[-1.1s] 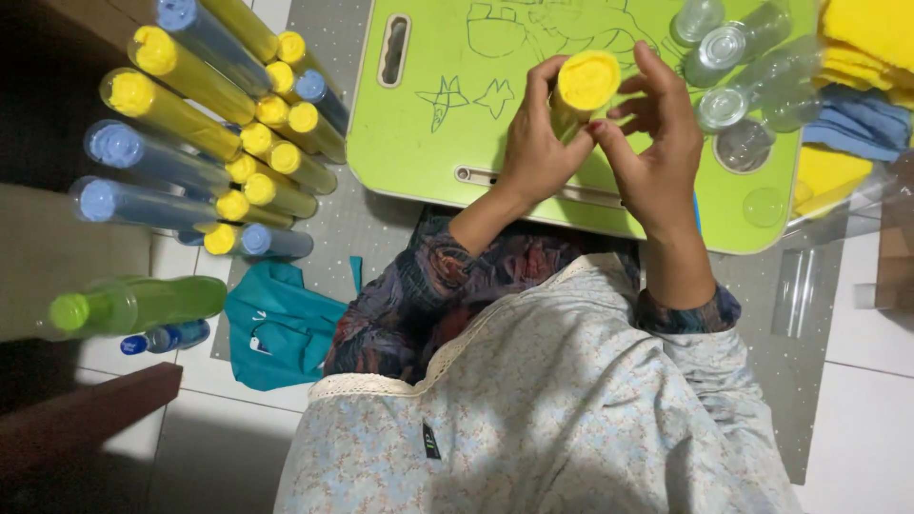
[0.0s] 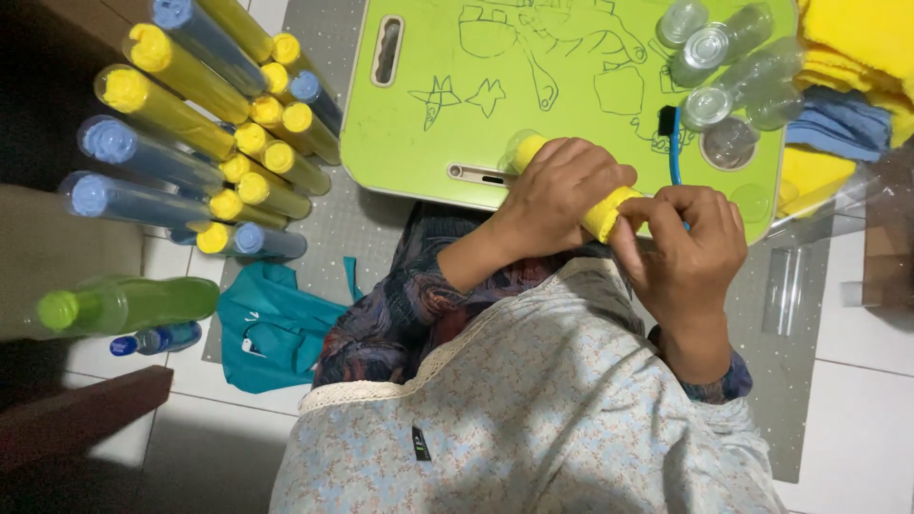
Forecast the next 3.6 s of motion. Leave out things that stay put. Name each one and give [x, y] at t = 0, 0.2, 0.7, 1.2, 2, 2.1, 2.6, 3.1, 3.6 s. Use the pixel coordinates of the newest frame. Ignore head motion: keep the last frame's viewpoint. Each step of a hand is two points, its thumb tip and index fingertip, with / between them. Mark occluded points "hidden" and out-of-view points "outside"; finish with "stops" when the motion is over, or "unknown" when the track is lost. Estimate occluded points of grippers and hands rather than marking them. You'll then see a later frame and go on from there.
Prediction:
clear tube with rolled yellow cloth: [574, 186] [581, 193] [590, 196] [608, 221] [606, 227] [605, 221] [574, 208] [572, 207] [622, 136]
left hand: [611, 203]/[631, 179] [628, 222]/[634, 194] [632, 222]/[638, 190] [642, 249]/[634, 200] [634, 242]/[634, 205] [632, 241]/[628, 198] [621, 220]/[620, 195] [615, 218]/[624, 198] [631, 171]/[639, 105]
right hand: [631, 204]/[632, 213] [644, 216]/[638, 221] [648, 216]/[649, 215] [614, 231]/[630, 203] [632, 230]/[648, 220] [635, 222]/[650, 209] [620, 233]/[620, 229] [614, 219]/[614, 232] [705, 154]/[710, 144]

